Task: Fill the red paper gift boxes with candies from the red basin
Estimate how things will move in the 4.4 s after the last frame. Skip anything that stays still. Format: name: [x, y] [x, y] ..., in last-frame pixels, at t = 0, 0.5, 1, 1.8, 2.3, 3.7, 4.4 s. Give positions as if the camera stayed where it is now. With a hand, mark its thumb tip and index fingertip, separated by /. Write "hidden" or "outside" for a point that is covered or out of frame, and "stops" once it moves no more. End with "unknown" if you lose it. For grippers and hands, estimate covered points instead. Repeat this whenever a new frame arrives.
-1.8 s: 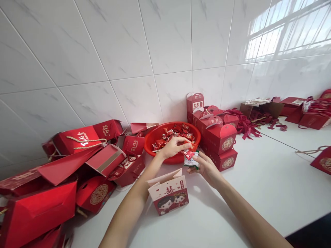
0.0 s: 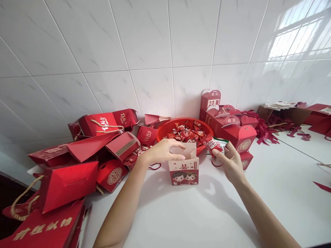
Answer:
red and cream gift box with cartoon couple: [185, 167] [182, 172] [182, 171] [193, 172] [190, 168] [193, 171] [193, 170]
handful of red, white and green candy packets: [215, 145] [195, 141] hidden hidden hidden hidden hidden
left hand: [185, 158]/[186, 149] [186, 162]/[187, 148] [186, 163]/[188, 148] [187, 145]/[191, 137] [180, 153]/[179, 145] [178, 127]/[180, 129] [179, 123]/[181, 125]
right hand: [212, 149]/[215, 145] [188, 145]/[202, 144] [186, 147]/[184, 145] [196, 175]/[197, 167] [198, 177]/[197, 168] [197, 174]/[198, 169] [198, 175]/[200, 170]

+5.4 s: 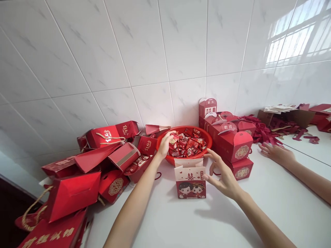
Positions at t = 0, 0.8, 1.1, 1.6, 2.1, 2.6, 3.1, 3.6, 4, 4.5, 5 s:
red and cream gift box with cartoon couple: [190, 180] [190, 181] [191, 182] [188, 179] [185, 181] [187, 179] [194, 188] [203, 200] [193, 200] [193, 192] [193, 184]
red wrapped candies: [173, 138] [188, 159] [188, 165] [189, 177] [189, 177] hidden hidden hidden hidden hidden hidden
left hand: [174, 136]/[177, 134] [191, 163]/[196, 151] [188, 165]/[191, 166] [174, 166]/[181, 172] [170, 177]/[190, 165] [181, 170]/[185, 162] [183, 168]/[188, 150] [185, 173]/[188, 158] [182, 158]/[186, 153] [184, 174]/[190, 159] [185, 172]/[185, 172]
right hand: [203, 173]/[206, 150] [196, 185]/[193, 167] [197, 185]/[195, 169] [201, 185]/[205, 180] [198, 192]/[201, 182] [193, 182]/[195, 159] [201, 169]/[205, 176] unknown

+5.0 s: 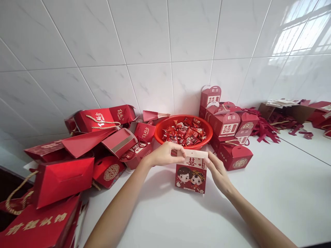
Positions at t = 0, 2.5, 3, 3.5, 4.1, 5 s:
red and cream gift box with cartoon couple: [192, 172] [259, 145] stops
small red cube gift box with gold emblem: [41, 225] [41, 225] [119, 201] [160, 188] [185, 177] [203, 174]
flat red gift bag with cut-out handle: hidden hidden hidden [125, 228] [147, 202] [147, 192]
right hand: [203, 157]/[199, 161] [261, 151]/[274, 147] [202, 194]/[195, 193] [193, 195]/[188, 185] [184, 192]/[184, 165] [214, 160]/[212, 153]

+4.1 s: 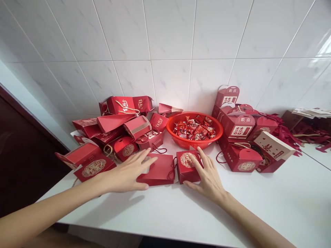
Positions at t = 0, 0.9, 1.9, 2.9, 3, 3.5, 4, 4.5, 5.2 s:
small red cube gift box with gold emblem: [189, 166] [205, 166] [197, 172] [192, 166] [194, 162] [191, 163] stops
left hand: [147, 186]/[156, 158] [192, 161]/[205, 154] [212, 179]/[206, 166] [194, 175]/[195, 155] [199, 169]/[195, 150] [195, 140]/[194, 142] [196, 144]/[194, 140] [195, 142]/[196, 141] [195, 127]/[195, 128]
right hand: [186, 178]/[189, 155] [218, 154]/[218, 149] [210, 159]/[205, 158] [200, 170]/[201, 150] [204, 163]/[206, 148] [215, 156]/[212, 148] [211, 158]/[209, 155] [211, 157]/[209, 156] [215, 150]/[214, 150]

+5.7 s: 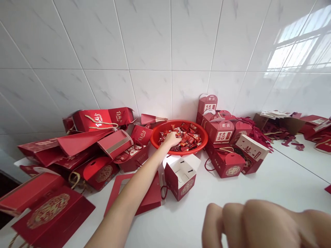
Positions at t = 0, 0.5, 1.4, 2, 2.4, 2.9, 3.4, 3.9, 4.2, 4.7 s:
handful of red and yellow wrapped candies: hidden hidden [185, 138] [191, 135] [199, 131] [190, 132] [194, 131] stops
left hand: [178, 140]/[178, 138] [179, 139]/[178, 137] [183, 137]/[185, 134] [181, 135]/[181, 139] unknown

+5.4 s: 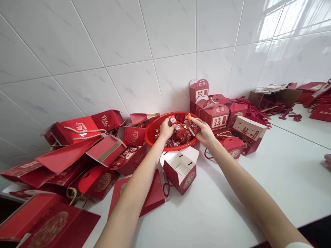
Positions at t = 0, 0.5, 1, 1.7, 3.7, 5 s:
small red cube gift box with gold emblem: [180, 172] [180, 172] [180, 172] [181, 174] [186, 185] [184, 177]
handful of red and yellow wrapped candies: [190, 123] [185, 125] [185, 126] [181, 174] hidden hidden
red and white candy packet: [172, 121] [173, 117] [172, 117] [178, 180] hidden hidden
left hand: [175, 125]/[174, 122] [179, 121]/[176, 118] [176, 124]/[175, 124] [162, 174]/[168, 160] [181, 181]/[177, 179] [166, 191]/[173, 159]
right hand: [190, 119]/[191, 118] [184, 124]/[185, 122] [184, 127]/[184, 127] [172, 147]/[176, 150] [191, 176]/[186, 168] [182, 181]/[178, 163]

